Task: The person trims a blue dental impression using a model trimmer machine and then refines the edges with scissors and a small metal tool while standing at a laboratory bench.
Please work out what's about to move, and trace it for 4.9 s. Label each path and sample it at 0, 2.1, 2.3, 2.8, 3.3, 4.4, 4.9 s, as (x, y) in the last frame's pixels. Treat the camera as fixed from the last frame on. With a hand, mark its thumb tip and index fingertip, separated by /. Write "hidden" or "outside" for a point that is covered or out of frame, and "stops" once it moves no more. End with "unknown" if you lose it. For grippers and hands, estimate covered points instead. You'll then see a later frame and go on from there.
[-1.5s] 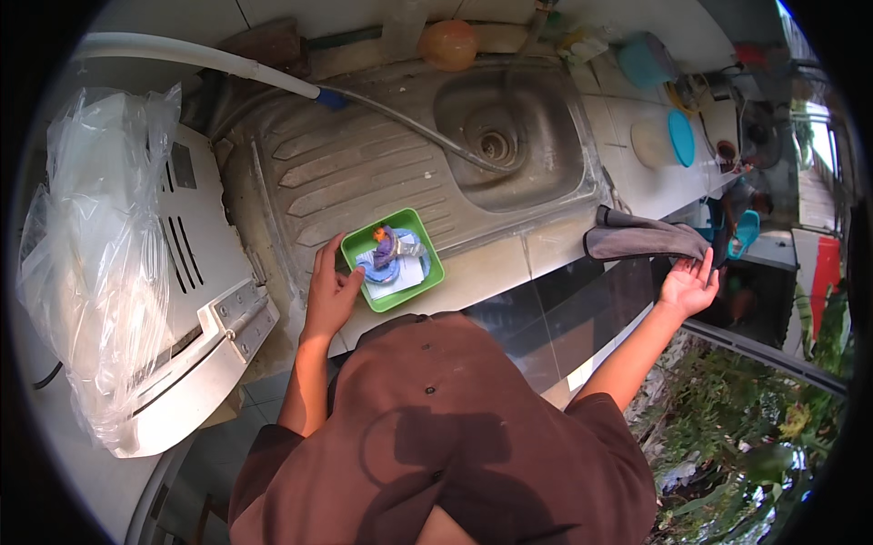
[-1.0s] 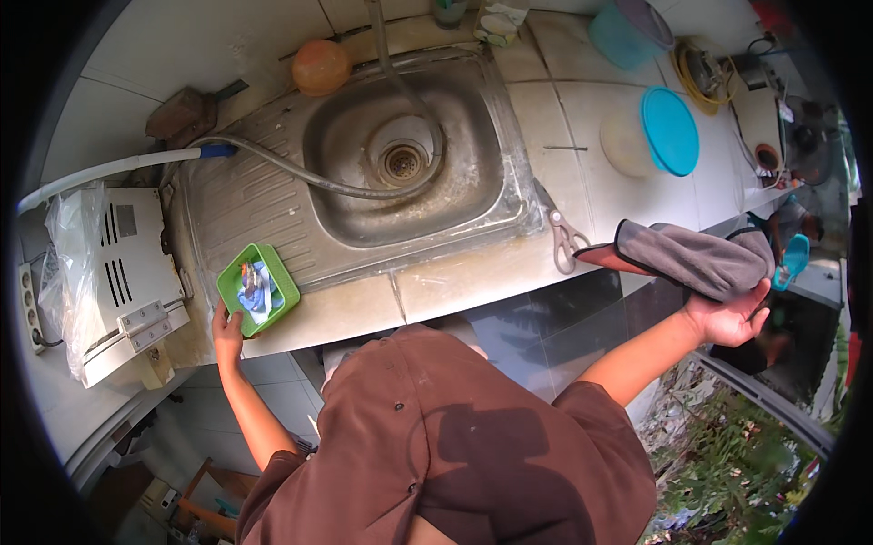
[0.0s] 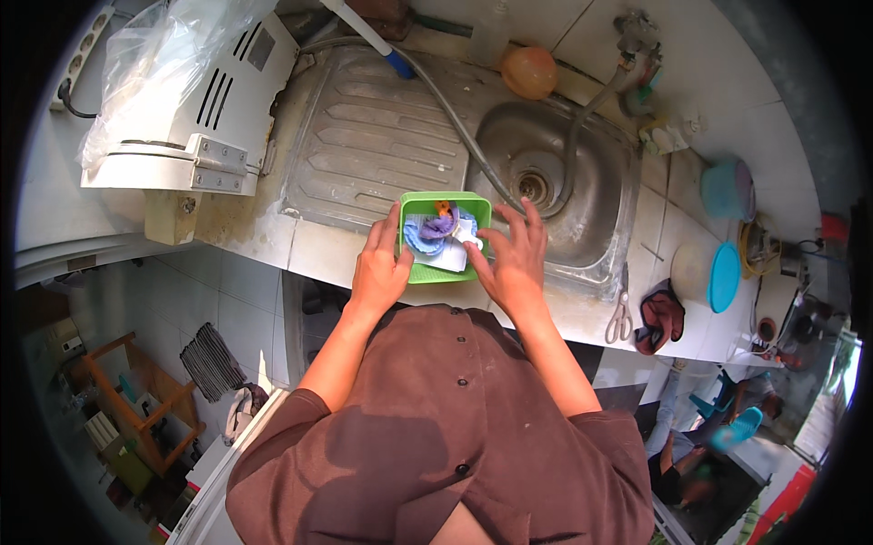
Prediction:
green plastic container: (445, 237) (362, 175) stops
purple dental impression in metal tray: (441, 225) (577, 287) (621, 284) (639, 279) (646, 281) stops
blue dental impression: (426, 238) (354, 164) (356, 170) (345, 178) (399, 217) (368, 203) (422, 212)
left hand: (405, 247)/(395, 203) (344, 183)/(357, 160) (344, 184)/(352, 155) (342, 190)/(313, 137) (401, 231)/(361, 165) (142, 105)/(160, 102) (144, 128)/(158, 125)
right hand: (472, 246)/(484, 235) (591, 305)/(589, 306) (629, 306)/(627, 308) (651, 302)/(651, 304) (435, 222)/(426, 200) (371, 198)/(370, 197) (426, 212)/(421, 208)

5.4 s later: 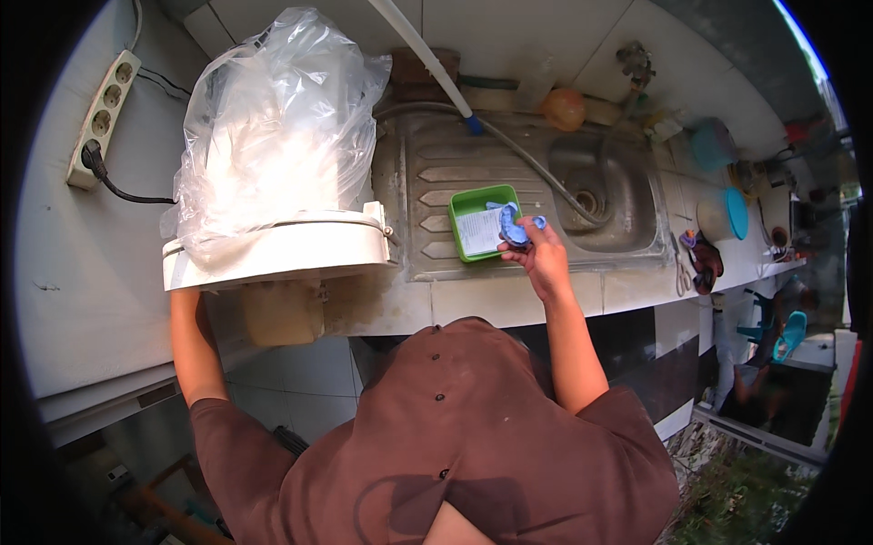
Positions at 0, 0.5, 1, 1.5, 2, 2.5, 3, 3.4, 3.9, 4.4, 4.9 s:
blue dental impression: (518, 229) (534, 238) (513, 264) (394, 326) (293, 312) (268, 291) stops
left hand: (177, 233)/(190, 228) (167, 231)/(178, 226) (201, 381)/(206, 373) (378, 336)/(378, 322) (283, 324)/(288, 318) (253, 299)/(269, 304) (256, 291)/(271, 298) stops
right hand: (529, 220)/(518, 222) (547, 229)/(533, 233) (528, 260)/(507, 262) (408, 321)/(390, 329) (300, 309)/(301, 324) (273, 295)/(279, 312) (275, 285)/(281, 305) stops

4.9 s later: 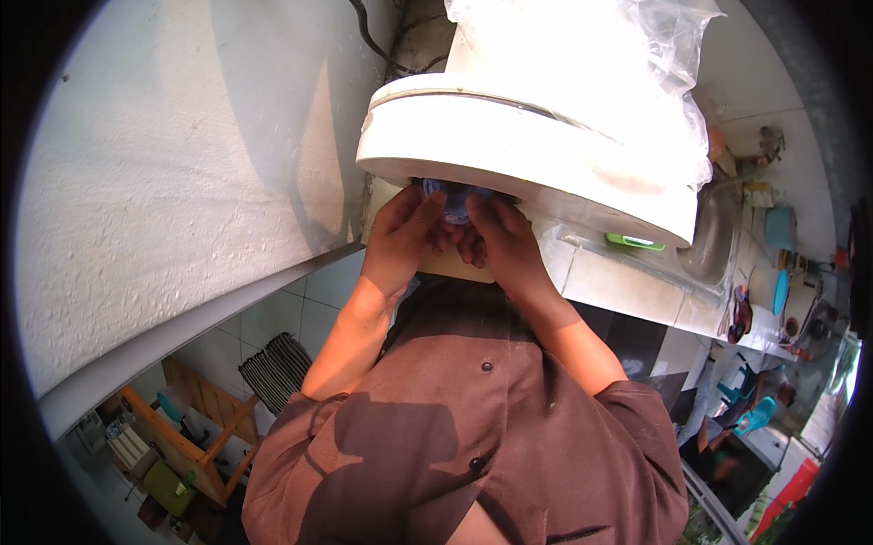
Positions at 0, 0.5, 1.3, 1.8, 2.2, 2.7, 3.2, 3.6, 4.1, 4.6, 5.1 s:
blue dental impression: (456, 199) (455, 198) (443, 206) (454, 210) (456, 213) (448, 245) (449, 242) (448, 245) (457, 230) (453, 208) (446, 203)
left hand: (438, 193)/(450, 207) (437, 196)/(447, 207) (438, 208)/(442, 213) (432, 205)/(444, 210) (430, 206)/(436, 219) (439, 245)/(428, 249) (442, 245)/(432, 245) (440, 247)/(433, 243) (460, 246)/(447, 208) (435, 209)/(441, 203) (436, 200)/(444, 201)
right hand: (473, 196)/(457, 224) (472, 198)/(457, 226) (476, 189)/(457, 222) (473, 203)/(462, 234) (467, 221)/(464, 232) (465, 231)/(466, 215) (468, 224)/(467, 216) (473, 218)/(469, 200) (476, 216)/(471, 210) (482, 205)/(466, 201) (481, 194)/(464, 192)

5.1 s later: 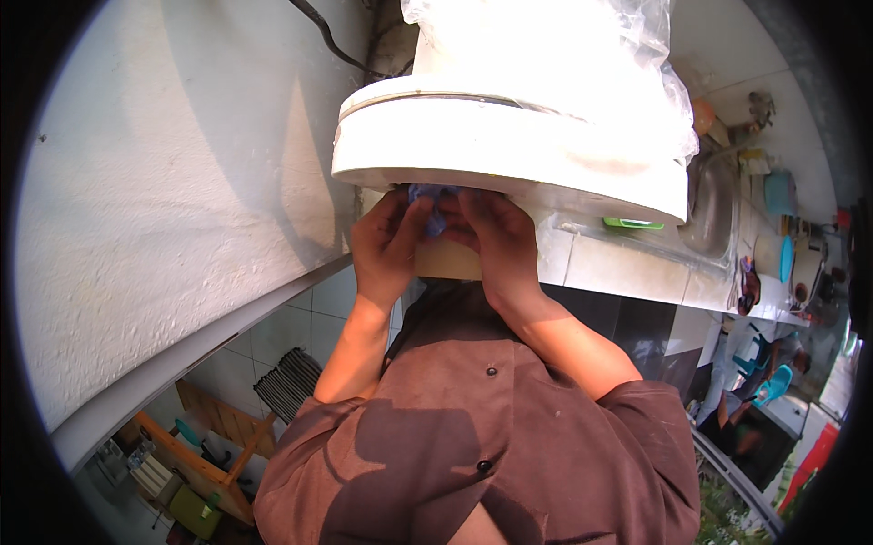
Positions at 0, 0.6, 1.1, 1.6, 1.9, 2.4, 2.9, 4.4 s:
left hand: (423, 203)/(432, 202) (422, 200)/(431, 201) (422, 198)/(431, 202) (416, 197)/(431, 199) (420, 200)/(429, 208) (419, 196)/(427, 210) (414, 198)/(426, 209) (414, 201)/(421, 217)

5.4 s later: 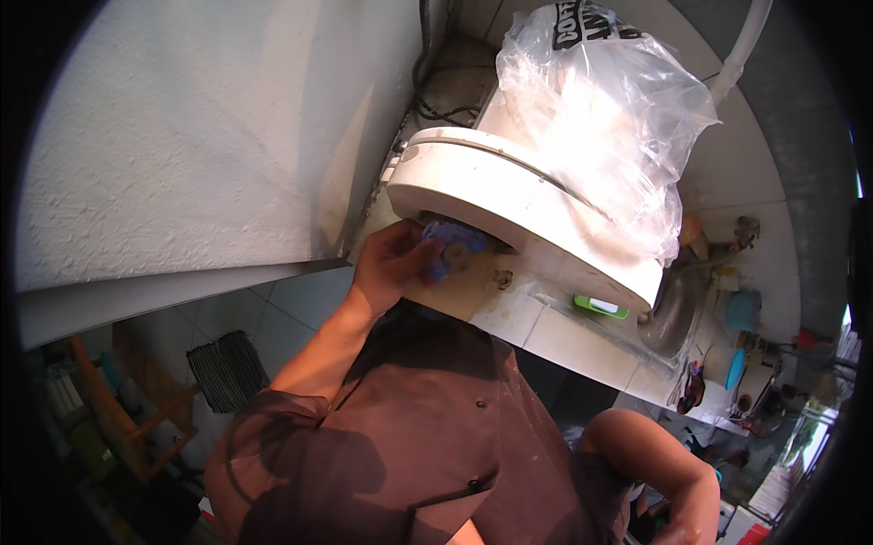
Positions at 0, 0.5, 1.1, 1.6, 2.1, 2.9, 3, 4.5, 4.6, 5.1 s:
blue dental impression: (452, 248) (455, 257) (451, 272) (458, 299) (569, 340) (640, 315) (646, 317) (661, 316) stops
white-handled scissors: hidden hidden (676, 389) (676, 389) (676, 389) (671, 392) (672, 391) (693, 360) stops
left hand: (437, 244)/(434, 250) (441, 262)/(441, 251) (440, 268)/(442, 257) (454, 289)/(456, 275) (571, 333)/(569, 324) (646, 307)/(638, 302) (651, 310)/(644, 305) (661, 320)/(666, 308) stops
right hand: outside (495, 387)/(490, 362) (475, 301)/(478, 278) (611, 331)/(603, 325) (675, 350)/(674, 346) (657, 403)/(665, 395) (658, 402)/(663, 393) (667, 389)/(665, 359) stops

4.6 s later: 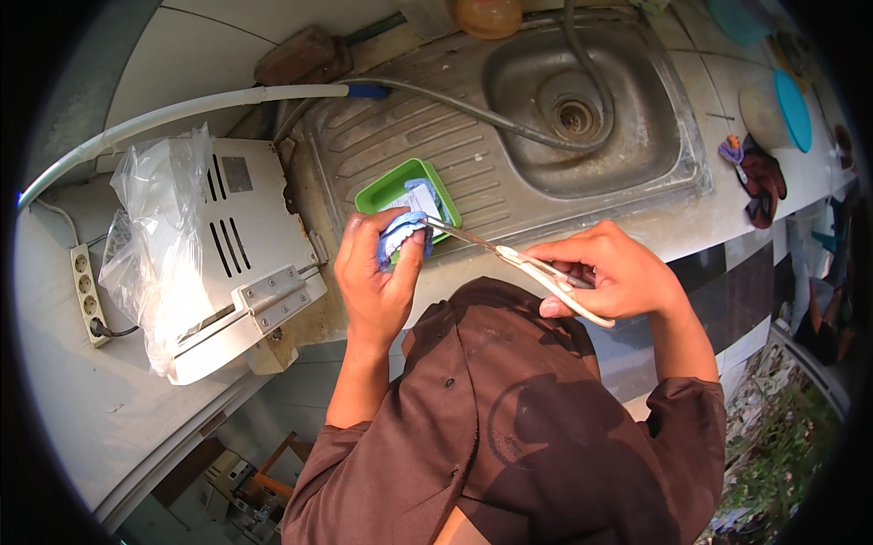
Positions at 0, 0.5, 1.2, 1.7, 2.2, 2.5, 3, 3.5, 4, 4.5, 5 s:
left hand: (417, 235)/(404, 215) (418, 235)/(405, 215) (417, 233)/(404, 219) (412, 235)/(400, 222) (411, 234)/(400, 217) (408, 234)/(397, 217) (400, 234)/(389, 217) (407, 232)/(393, 214) (410, 234)/(396, 213) (405, 233)/(392, 215) (397, 234)/(388, 217)

